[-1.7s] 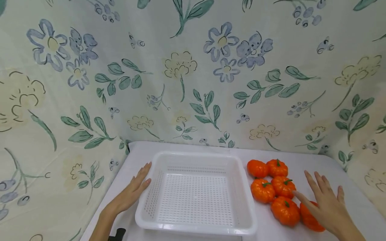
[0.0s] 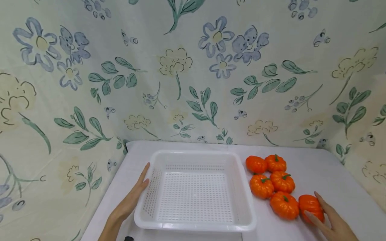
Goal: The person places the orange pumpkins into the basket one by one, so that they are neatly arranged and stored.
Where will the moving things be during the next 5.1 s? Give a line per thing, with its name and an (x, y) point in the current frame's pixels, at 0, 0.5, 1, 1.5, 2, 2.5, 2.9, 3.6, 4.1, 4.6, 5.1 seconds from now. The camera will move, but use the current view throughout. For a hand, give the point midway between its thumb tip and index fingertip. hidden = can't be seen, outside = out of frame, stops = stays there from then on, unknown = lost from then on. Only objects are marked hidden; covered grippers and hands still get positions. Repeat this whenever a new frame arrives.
orange pumpkin: (311, 209) (311, 207) (313, 207) (313, 208) (313, 208) (323, 214) (321, 213) (320, 213) (308, 200) (282, 177) (249, 165)
right hand: (315, 205) (315, 201) (323, 202) (313, 201) (314, 204) (332, 213) (333, 215) (331, 215) (318, 199) (290, 172) (256, 161)

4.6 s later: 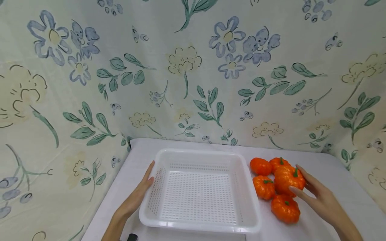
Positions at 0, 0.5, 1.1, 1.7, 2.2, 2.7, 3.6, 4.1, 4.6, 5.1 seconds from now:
orange pumpkin: (289, 180) (257, 167) (221, 159) (192, 162) (178, 170) (173, 177) stops
right hand: (297, 176) (263, 163) (225, 155) (196, 159) (181, 167) (176, 174) (178, 174) (193, 163) (221, 160) (283, 160)

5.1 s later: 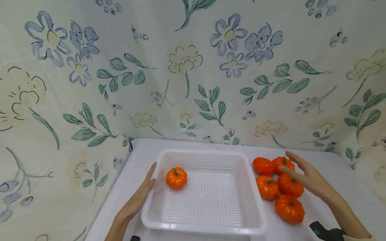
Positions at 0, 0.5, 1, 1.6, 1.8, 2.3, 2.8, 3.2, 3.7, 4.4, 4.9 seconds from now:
orange pumpkin: (291, 186) (291, 186) (291, 186) (291, 186) (291, 185) (294, 186) (296, 184) (289, 169) (260, 154) (211, 159) (197, 171)
right hand: (286, 160) (305, 178) (300, 183) (298, 182) (298, 181) (302, 182) (304, 179) (298, 166) (268, 151) (216, 156) (199, 168)

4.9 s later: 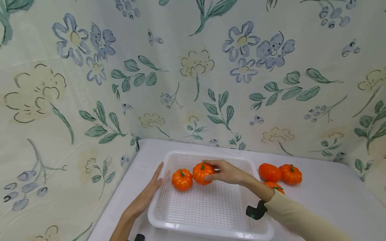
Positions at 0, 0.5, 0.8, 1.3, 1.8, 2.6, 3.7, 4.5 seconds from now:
orange pumpkin: (204, 173) (203, 178) stops
right hand: (206, 171) (205, 176) (205, 178) (207, 179) (209, 176) (253, 171) (297, 206) (310, 206)

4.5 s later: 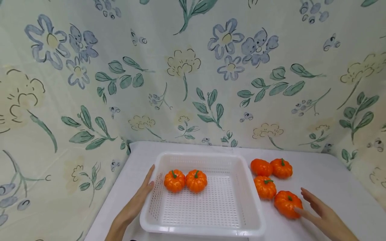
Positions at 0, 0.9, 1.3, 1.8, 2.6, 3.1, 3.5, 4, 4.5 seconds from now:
orange pumpkin: (288, 204) (284, 199) (277, 183) (259, 168) (225, 166) (217, 172) (217, 175) (216, 181) (217, 183)
right hand: (301, 198) (288, 196) (281, 182) (261, 166) (229, 165) (220, 170) (219, 174) (217, 180) (218, 182)

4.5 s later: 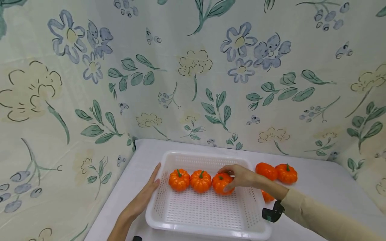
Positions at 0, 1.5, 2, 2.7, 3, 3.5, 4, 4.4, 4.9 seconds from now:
orange pumpkin: (286, 174) (286, 174) (286, 174) (287, 173) (287, 173) (288, 171) (283, 160) (270, 152) (242, 152)
right hand: (223, 183) (280, 159) (303, 170) (293, 170) (292, 170) (293, 168) (286, 156) (272, 148) (243, 150)

